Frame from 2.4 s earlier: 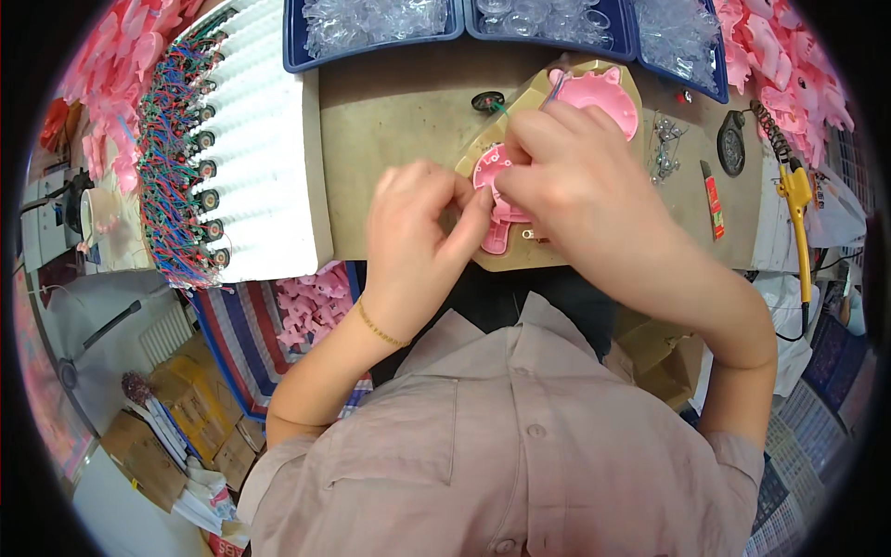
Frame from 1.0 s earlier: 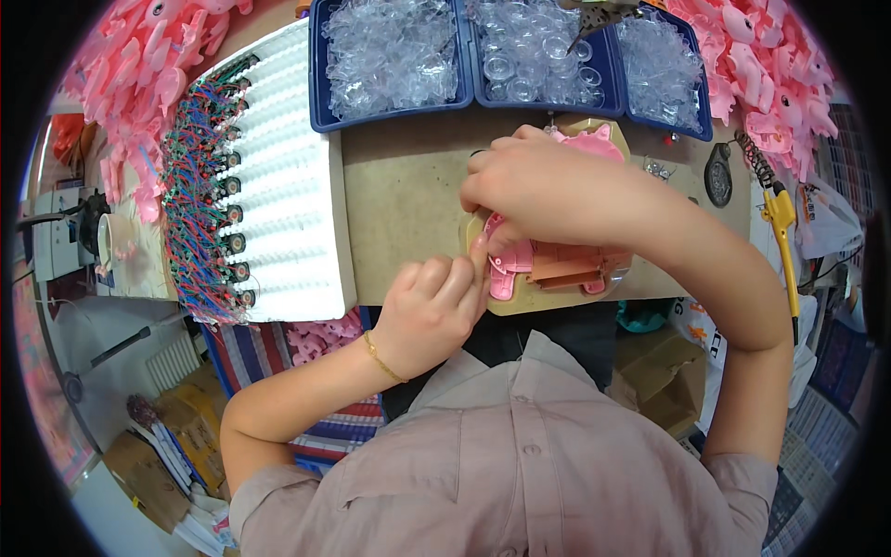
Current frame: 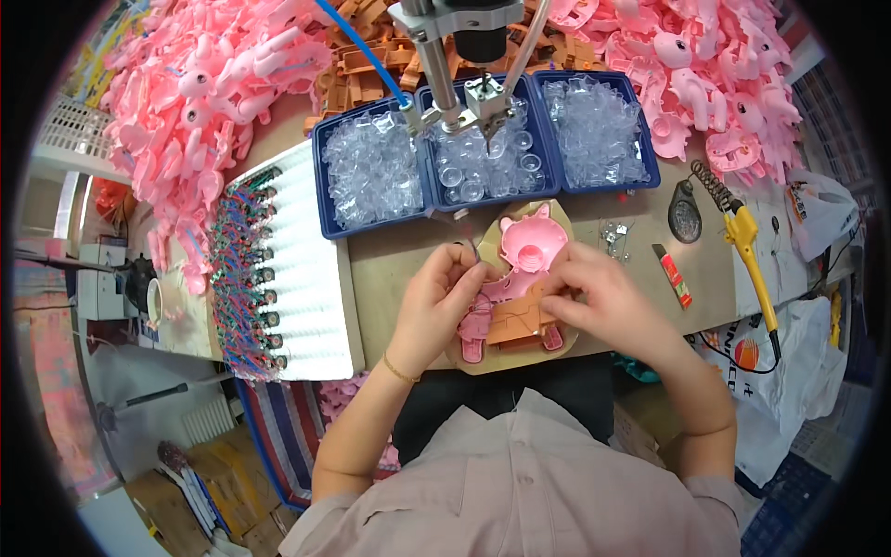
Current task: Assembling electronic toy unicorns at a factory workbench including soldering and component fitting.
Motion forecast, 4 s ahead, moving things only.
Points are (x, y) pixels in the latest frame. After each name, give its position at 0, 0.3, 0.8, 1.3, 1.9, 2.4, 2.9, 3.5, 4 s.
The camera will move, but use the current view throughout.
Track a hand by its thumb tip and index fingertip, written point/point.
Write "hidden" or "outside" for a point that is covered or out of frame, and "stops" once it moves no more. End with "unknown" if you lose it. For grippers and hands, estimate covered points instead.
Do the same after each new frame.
orange-brown plastic gearbox: (521, 317) (501, 360) (511, 355) (511, 355) (511, 355) (511, 355) (511, 355) (510, 353) (496, 318)
wire harness with small round speaker: (473, 255) (475, 264) (485, 250) (471, 276) (495, 285) (500, 268) (501, 271) (484, 272) (453, 274)
left hand: (483, 271)/(480, 260) (483, 267)/(486, 250) (493, 259)/(488, 242) (449, 235)/(464, 244) (491, 284)/(494, 244) (494, 275)/(491, 266) (499, 277)/(497, 264) (484, 267)/(477, 261) (450, 311)/(441, 278)
right hand: (548, 312)/(555, 302) (535, 368)/(539, 359) (498, 243)/(500, 224) (530, 279)/(533, 268) (555, 313)/(551, 305) (512, 306)/(510, 295) (517, 298)/(516, 289) (525, 368)/(534, 322) (543, 327)/(506, 288)

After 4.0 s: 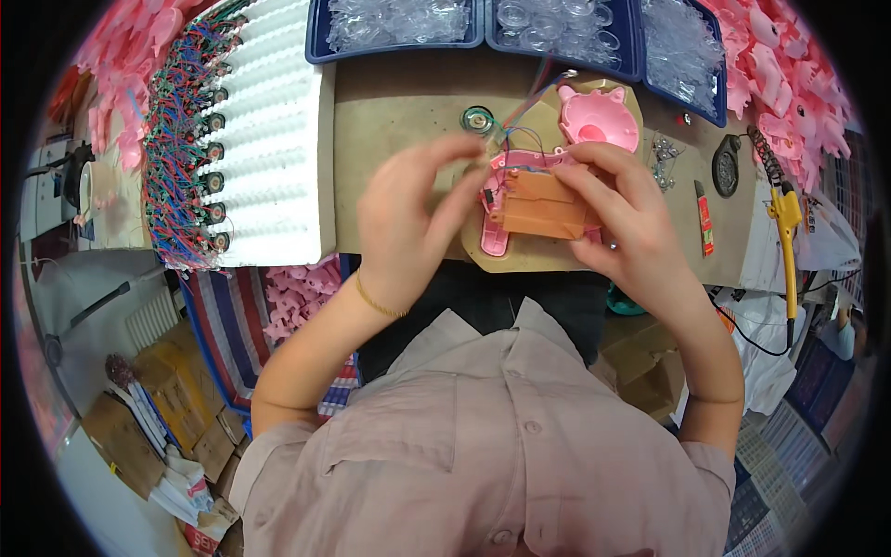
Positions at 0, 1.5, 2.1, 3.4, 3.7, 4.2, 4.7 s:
orange-brown plastic gearbox: (543, 205) (559, 184) stops
wire harness with small round speaker: (496, 134) (510, 122) (552, 139) (558, 149) (558, 146) (552, 181) (582, 182)
left hand: (479, 183)/(476, 136) (516, 188)/(531, 158) (533, 178)/(532, 161) (534, 159)/(527, 157) (530, 150)/(522, 155) (515, 236)/(538, 207) (575, 229)/(600, 200)
right hand: (586, 231)/(563, 170) (620, 179)/(618, 146) (628, 166)/(620, 148) (589, 137)/(597, 126) (585, 235)/(596, 210) (631, 219)/(622, 175) (633, 253)/(628, 240)

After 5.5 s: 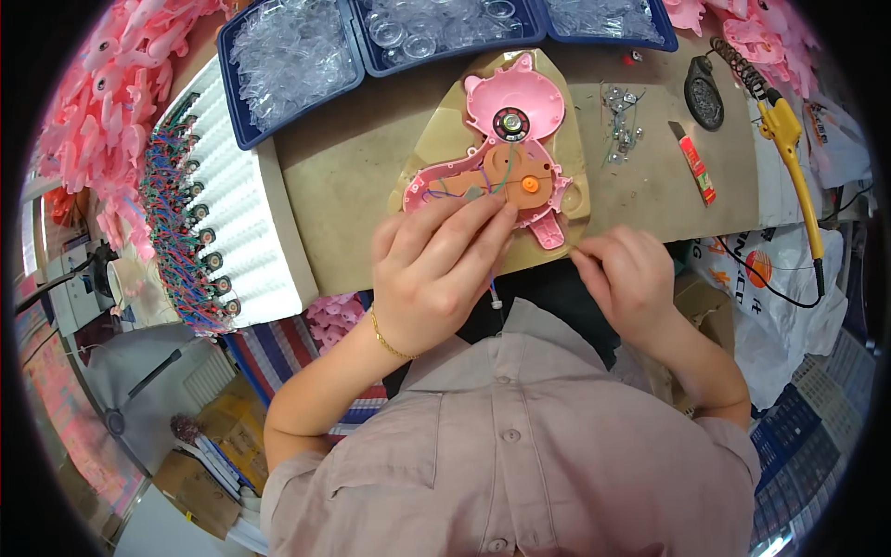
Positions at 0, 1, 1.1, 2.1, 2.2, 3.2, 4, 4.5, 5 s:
wire harness with small round speaker: (487, 184) (471, 194) (468, 195) (471, 186) stops
pink unicorn shell half with blue lever: hidden hidden hidden hidden hidden (177, 8) (149, 186) (292, 195) (315, 196)
clear plastic ring: hidden hidden hidden hidden hidden hidden (603, 219) (576, 194) (572, 201)
left hand: (487, 232)/(499, 204) (492, 253)/(521, 215) (491, 252)/(518, 216) (506, 274)/(525, 235) (494, 266)/(514, 223) (203, 4)/(168, 20) (138, 213)/(147, 184) (262, 219)/(296, 171) (312, 226)/(330, 177)
right hand: (582, 254)/(588, 248) (571, 195)/(567, 177) (573, 196)/(564, 175) (506, 17)/(504, 4) (507, 15)/(504, 4) outside (616, 229)/(612, 188) (587, 213)/(596, 184) (595, 222)/(579, 185)

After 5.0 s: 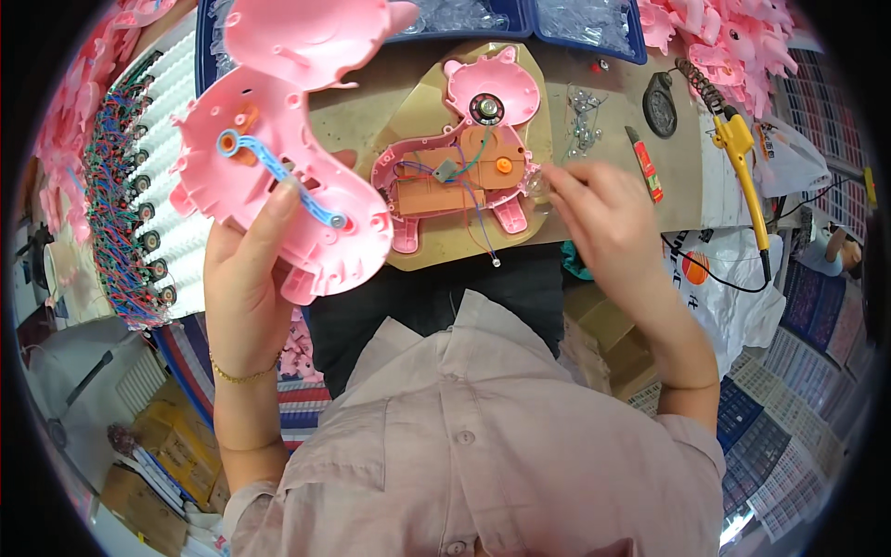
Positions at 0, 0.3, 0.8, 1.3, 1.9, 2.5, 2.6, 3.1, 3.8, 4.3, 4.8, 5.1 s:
wire harness with small round speaker: (448, 171) (450, 166) (475, 187) hidden hidden hidden hidden hidden (479, 162) hidden hidden hidden
pink unicorn shell half with blue lever: (285, 156) (316, 150) (407, 145) (419, 139) (418, 143) (412, 143) (405, 142) (505, 164) (527, 126) (438, 146) (454, 162) (453, 168)
left hand: (282, 184)/(300, 141) (299, 187)/(314, 150) (414, 197)/(403, 170) (424, 202)/(410, 171) (429, 201)/(401, 147) (426, 201)/(402, 161) (425, 199)/(399, 156) (417, 176)/(445, 123) (445, 224)/(459, 168) (457, 256)/(475, 209) (374, 237)/(377, 201) (372, 234)/(376, 192)
right hand: (559, 209)/(549, 172) (507, 261)/(483, 253) (486, 215)/(473, 195) (449, 188)/(452, 172) (451, 184)/(455, 169) (450, 191)/(457, 181) (445, 189)/(454, 180) (567, 118)/(546, 76) (511, 159)/(475, 124) (463, 195)/(421, 108) (505, 211)/(429, 130) (505, 213)/(434, 131)

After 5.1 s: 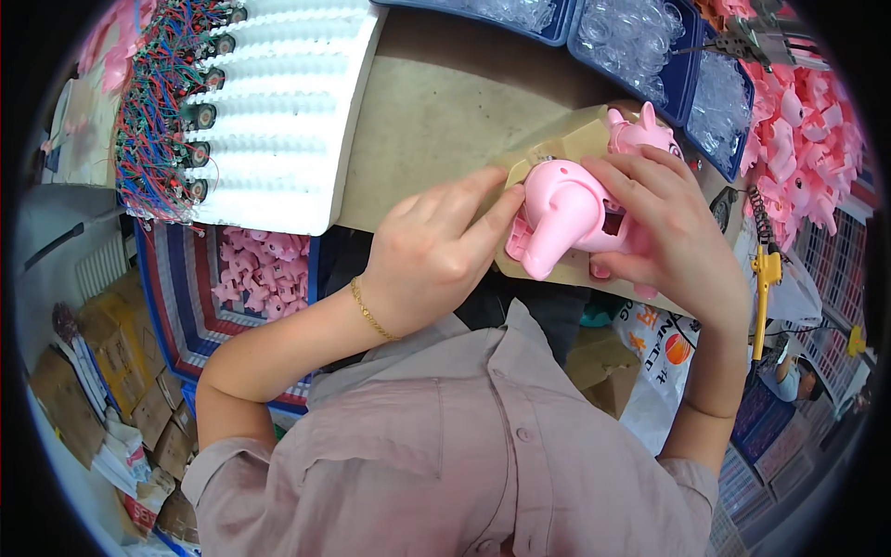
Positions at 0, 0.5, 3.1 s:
pink unicorn shell half with blue lever: (588, 203) (630, 202) (598, 109)
black and silver pneumatic screwdriver: (759, 35) hidden outside
left hand: (483, 225)/(516, 190) (587, 247)/(654, 184) (605, 206)/(615, 131)
right hand: (610, 261)/(595, 167) (656, 265)/(647, 258) unknown

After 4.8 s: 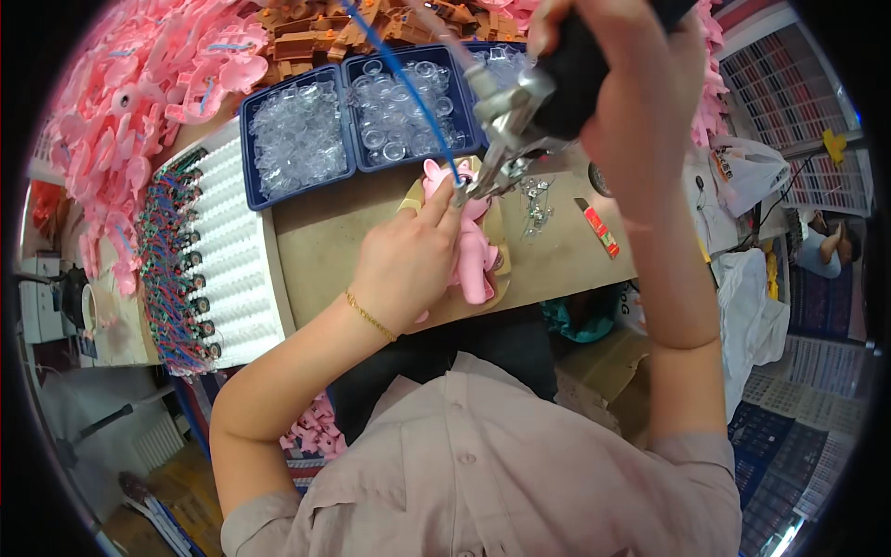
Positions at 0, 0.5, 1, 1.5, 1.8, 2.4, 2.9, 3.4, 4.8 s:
pink unicorn shell half with blue lever: (468, 234) (468, 234) (468, 234) (468, 234) (468, 234) (468, 234) (468, 234) (468, 234) (434, 228)
black and silver pneumatic screwdriver: (550, 97) (612, 191) (709, 104) (561, 89) (570, 90) (575, 40) (479, 126) hidden outside
left hand: (444, 246)/(448, 207) (446, 238)/(458, 188) (438, 209)/(438, 190) (317, 117)/(315, 109) (289, 83)/(287, 77) (340, 268)/(342, 247) (428, 344)/(426, 334) (437, 352)/(429, 361) (406, 315)/(396, 215)
right hand: outside (786, 68)/(715, 63) (766, 87)/(727, 103) outside/(585, 29) outside/(604, 13) outside outside/(357, 4) unknown

